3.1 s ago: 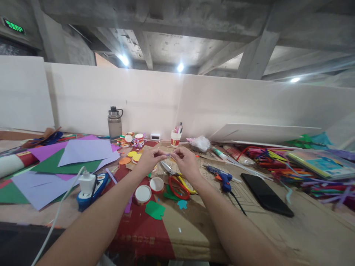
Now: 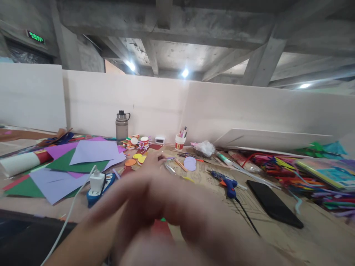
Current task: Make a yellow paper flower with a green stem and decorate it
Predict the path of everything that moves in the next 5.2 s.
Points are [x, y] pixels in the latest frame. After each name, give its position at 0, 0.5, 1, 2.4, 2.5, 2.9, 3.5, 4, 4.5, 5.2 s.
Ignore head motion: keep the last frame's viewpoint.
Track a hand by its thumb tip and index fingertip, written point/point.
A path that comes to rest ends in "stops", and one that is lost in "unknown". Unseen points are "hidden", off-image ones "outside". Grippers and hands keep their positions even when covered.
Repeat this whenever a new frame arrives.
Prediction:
light purple paper strip: hidden [170, 159] [163, 155] [167, 154] [168, 154] [170, 151] [170, 150] stops

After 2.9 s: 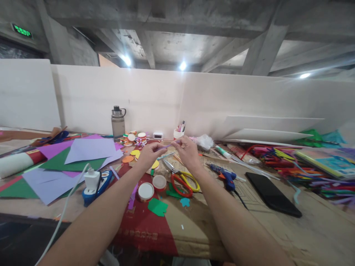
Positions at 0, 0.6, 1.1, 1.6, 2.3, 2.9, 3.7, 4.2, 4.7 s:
right hand: [172, 142]/[173, 145] [172, 141]/[173, 146] [170, 143]/[170, 147] [167, 145]/[168, 148] [173, 142]/[174, 145] [173, 142]/[173, 144] [171, 142]/[172, 145] [166, 146]/[168, 148] [170, 144]/[172, 146]

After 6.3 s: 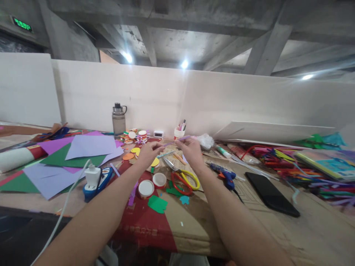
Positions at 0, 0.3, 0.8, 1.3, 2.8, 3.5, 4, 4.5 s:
light purple paper strip: [175, 141] [178, 142] [175, 141] [179, 141] [181, 140] [181, 140] stops
right hand: [176, 139]/[175, 142] [167, 146]/[167, 148] [175, 140]/[174, 142] [170, 145]/[170, 146] [168, 146]/[168, 148] stops

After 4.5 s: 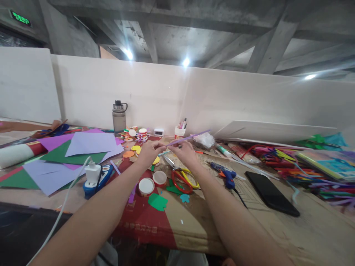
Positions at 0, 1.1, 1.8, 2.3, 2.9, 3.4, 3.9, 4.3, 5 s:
light purple paper strip: [185, 138] [188, 139] [190, 139] [190, 139] [183, 137] [177, 140] [171, 143] [169, 143] [174, 136]
left hand: [165, 146]/[166, 149] [166, 147]/[167, 149] [165, 147]/[167, 147] [167, 147]/[165, 151] [164, 148]/[164, 152] [168, 150]/[166, 155] [163, 150]/[162, 155] [162, 149]/[160, 155] [169, 149]/[166, 155]
right hand: [168, 145]/[169, 146] [168, 146]/[168, 147] [170, 144]/[169, 145] [169, 145]/[169, 146] [176, 140]/[174, 141] [172, 143]/[171, 144] [182, 136]/[181, 139] [186, 134]/[183, 135] [175, 138]/[173, 141]

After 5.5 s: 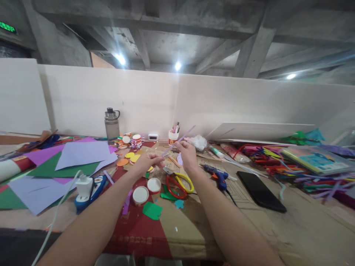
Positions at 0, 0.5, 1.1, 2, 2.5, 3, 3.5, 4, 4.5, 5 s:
light purple paper strip: [177, 143] [177, 142] [174, 147] [170, 144] [170, 144] [170, 152] [161, 149] [154, 143] stops
left hand: [164, 158]/[164, 163] [163, 158]/[161, 164] [164, 161]/[162, 167] [164, 159]/[161, 164] [162, 157]/[162, 161] [163, 160]/[162, 164] [160, 153]/[161, 157] [156, 146]/[158, 148] [156, 145]/[157, 149] [161, 152]/[159, 151]
right hand: [176, 142]/[175, 147] [175, 142]/[174, 147] [175, 143]/[176, 149] [165, 150]/[165, 153] [164, 151]/[164, 155] [176, 143]/[175, 147] [172, 146]/[172, 148] [156, 154]/[155, 156] [153, 161]/[155, 162] [156, 160]/[155, 160]

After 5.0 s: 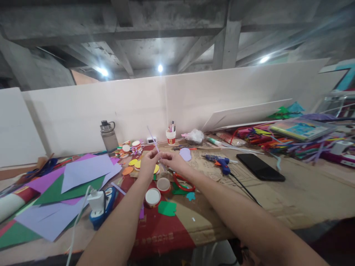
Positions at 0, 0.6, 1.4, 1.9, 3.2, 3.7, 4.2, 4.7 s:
light purple paper strip: [155, 145] [157, 147] [151, 148] [150, 148] [144, 145] [141, 146] stops
scissors with red and yellow handles: [179, 177] [179, 177] [179, 177] [179, 177] [171, 158] [173, 161] [171, 166] [171, 167]
left hand: [163, 152]/[161, 152] [164, 153]/[158, 153] [155, 147]/[152, 151] [156, 148]/[152, 150] [149, 146]/[146, 149] [143, 144]/[141, 147] [138, 144]/[139, 146] [142, 145]/[141, 148]
right hand: [160, 161]/[159, 161] [160, 160]/[163, 159] [159, 165]/[162, 163] [163, 159]/[164, 158] [172, 166]/[168, 158] [167, 164]/[161, 152] [164, 169]/[161, 165] [166, 172]/[161, 166]

